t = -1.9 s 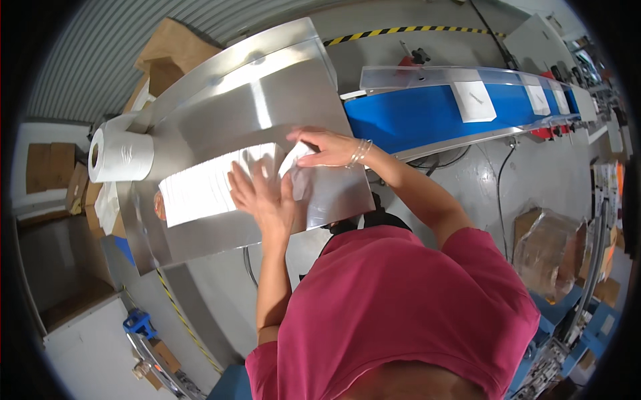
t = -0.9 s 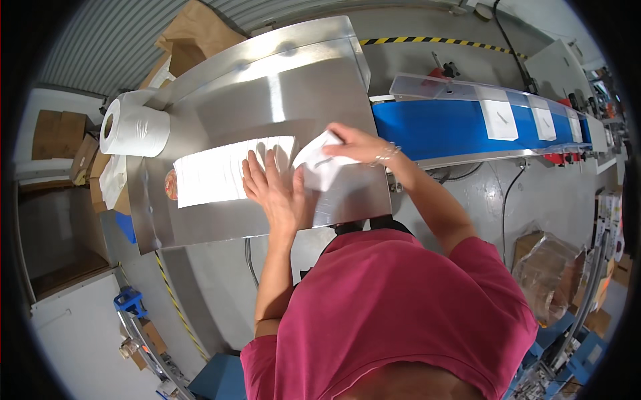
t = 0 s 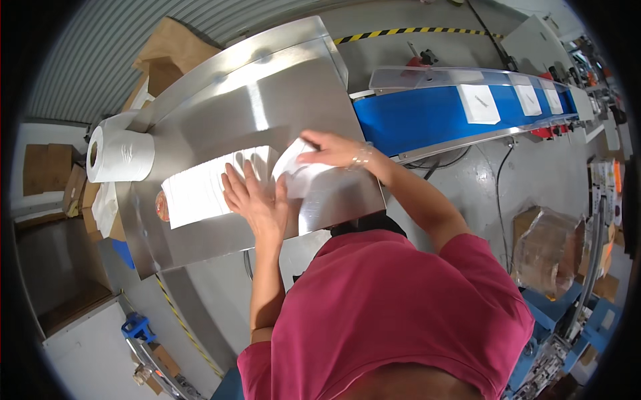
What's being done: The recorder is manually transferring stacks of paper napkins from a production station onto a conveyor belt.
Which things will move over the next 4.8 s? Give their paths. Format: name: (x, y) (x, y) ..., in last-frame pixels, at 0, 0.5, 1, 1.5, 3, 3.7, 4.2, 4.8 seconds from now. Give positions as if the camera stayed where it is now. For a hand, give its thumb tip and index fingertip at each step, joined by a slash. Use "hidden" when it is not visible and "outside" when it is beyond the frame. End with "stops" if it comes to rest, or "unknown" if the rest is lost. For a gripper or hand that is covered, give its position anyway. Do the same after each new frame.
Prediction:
small white napkin stack: (298, 166) (434, 112) (434, 112) (434, 112) hidden hidden hidden hidden
small white napkin stack: hidden hidden (320, 162) (526, 114) (526, 114) (526, 114) hidden hidden
small white napkin stack: hidden hidden hidden (260, 169) (529, 103) (529, 103) (529, 103) hidden
small white napkin stack: hidden hidden hidden hidden (369, 121) (472, 104) stops
small white napkin stack: hidden hidden hidden hidden hidden (190, 219) (515, 115) (515, 115)
left hand: (272, 180)/(254, 163) (264, 183)/(259, 169) (261, 181)/(242, 167) (257, 185)/(255, 171) (240, 189)/(231, 173) (242, 188)/(223, 173) (236, 190)/(232, 175) (227, 194)/(218, 177)
right hand: (302, 161)/(301, 150) (374, 114)/(379, 93) (335, 132)/(338, 126) (344, 125)/(345, 95) (382, 106)/(391, 106) (285, 149)/(289, 139) (354, 112)/(359, 90) (354, 116)/(360, 115)

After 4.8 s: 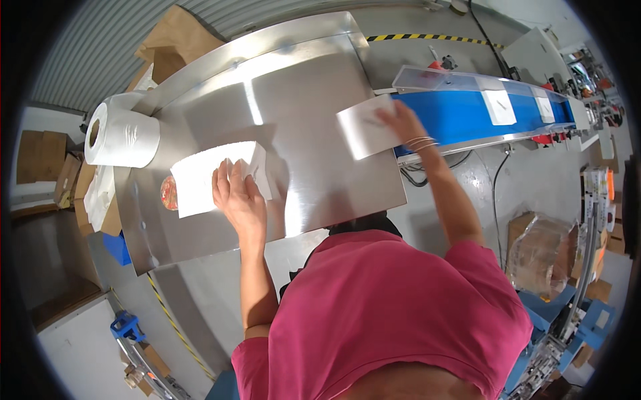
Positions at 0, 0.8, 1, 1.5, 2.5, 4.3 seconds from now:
small white napkin stack: (369, 127) (500, 110) (500, 110) (500, 110) (500, 110) hidden
small white napkin stack: hidden (288, 156) (365, 126) (460, 110) (460, 110) hidden
small white napkin stack: hidden hidden hidden (258, 160) (447, 111) (447, 111)
small white napkin stack: hidden hidden hidden hidden (247, 161) (520, 110)
left hand: (246, 182)/(238, 163) (242, 178)/(224, 161) (232, 182)/(225, 164) (243, 179)/(241, 167) (232, 184)/(229, 170) (214, 186)/(205, 170)
right hand: (376, 113)/(381, 113) (287, 146)/(288, 135) (373, 109)/(379, 108) (281, 158)/(269, 133) (325, 132)/(324, 106) (421, 107)/(430, 100)

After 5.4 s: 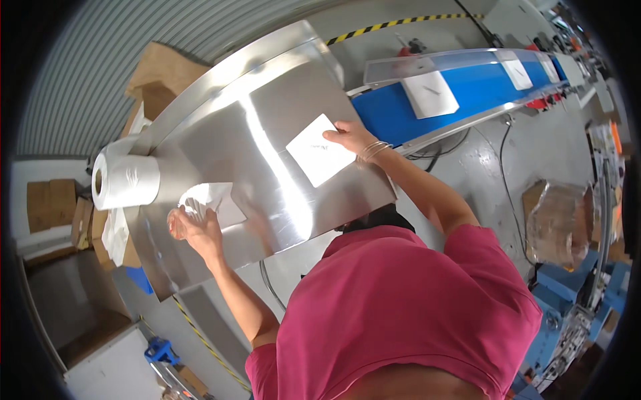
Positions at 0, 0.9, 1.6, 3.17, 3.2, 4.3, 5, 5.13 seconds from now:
row of white folded napkins: (207, 200) (327, 157) (315, 155) (313, 157) (313, 157) hidden hidden hidden
small white napkin stack: (320, 150) (553, 71) (553, 71) (553, 71) (553, 71) hidden hidden hidden
small white napkin stack: hidden hidden (383, 139) (511, 78) (511, 78) (511, 78) hidden hidden
small white napkin stack: hidden hidden hidden hidden hidden (385, 138) (498, 84) (509, 82)
left hand: (208, 212)/(183, 207) (331, 182)/(328, 160) (324, 187)/(322, 165) (309, 184)/(309, 165) (309, 184)/(309, 164) (355, 163)/(365, 151) (396, 153)/(393, 134) (395, 159)/(392, 141)
right hand: (323, 132)/(328, 135) (388, 136)/(382, 112) (373, 132)/(373, 125) (385, 127)/(379, 101) (373, 140)/(364, 113) (428, 112)/(432, 74) (455, 72)/(458, 73) (471, 70)/(479, 70)

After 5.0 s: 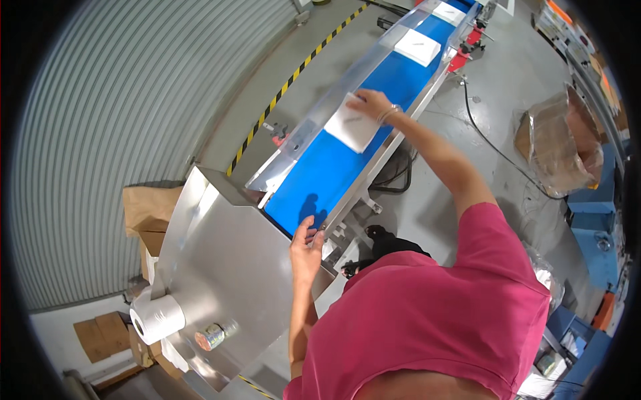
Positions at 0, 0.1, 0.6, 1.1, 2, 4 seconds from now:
small white napkin stack: (353, 123) (367, 105) (404, 140) (404, 140) hidden hidden
red can: hidden hidden (509, 372) (509, 372) (509, 372) (529, 331)
left hand: (320, 233)/(310, 218) (324, 237)/(315, 222) (342, 278)/(342, 269) (338, 258)/(339, 253) (501, 328)/(507, 315) (496, 373)/(508, 351)
right hand: (346, 104)/(354, 98) (364, 85)/(375, 75) (384, 241)/(386, 240) (373, 302)/(375, 297) (403, 390)/(402, 391) (533, 341)/(526, 329)

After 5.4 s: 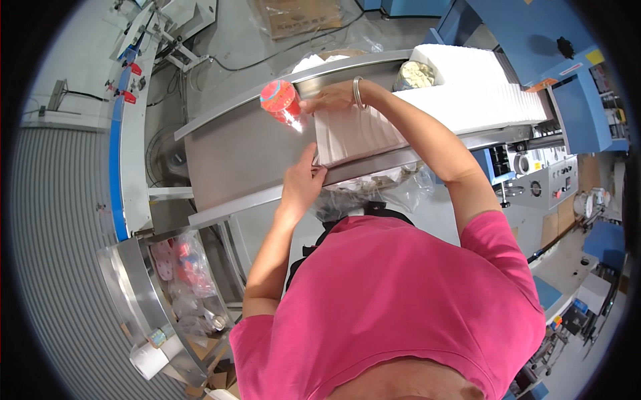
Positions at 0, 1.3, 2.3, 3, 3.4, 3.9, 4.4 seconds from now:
long row of white folded napkins: (401, 122) (401, 122) (401, 122) (401, 122) (401, 122) (401, 120) (353, 131)
left hand: (323, 169)/(314, 145) (332, 135)/(327, 129) (318, 128)/(312, 121) (318, 128)/(312, 122) (322, 131)/(315, 126) (337, 132)/(316, 122) (285, 153)/(275, 139)
right hand: (299, 107)/(311, 118) (367, 140)/(362, 133) (489, 133)/(499, 122) (490, 130)/(493, 121) (484, 115)/(486, 118) (474, 116)/(483, 103) (421, 128)/(437, 110)

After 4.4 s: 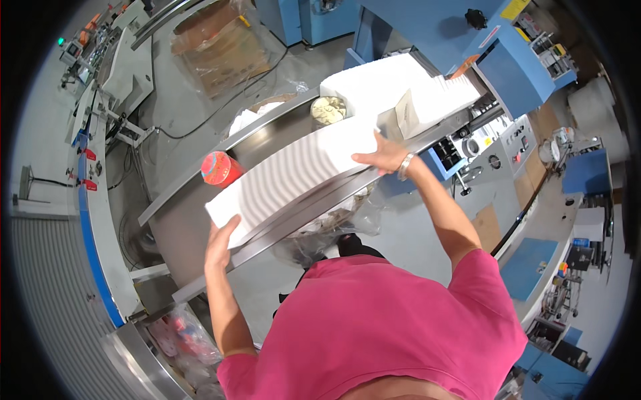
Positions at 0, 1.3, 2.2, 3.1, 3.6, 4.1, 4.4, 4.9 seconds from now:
red can: (221, 169) (211, 155) (386, 121) (386, 121) (386, 121) hidden hidden hidden
long row of white folded napkins: (294, 178) (265, 184) (260, 184) (253, 198) (247, 186) (148, 255) (153, 321) (178, 365)
left hand: (238, 217)/(227, 205) (208, 237)/(195, 225) (198, 240)/(193, 231) (179, 246)/(183, 245) (185, 251)/(188, 241) (132, 338)/(128, 327) (155, 380)/(159, 377) (185, 398)/(197, 395)
right hand: (353, 157)/(368, 130) (213, 179)/(212, 138) (314, 121)/(327, 123) (273, 157)/(294, 148) (265, 175)/(275, 158) (126, 247)/(121, 218) (117, 316)/(115, 310) (132, 366)/(134, 356)

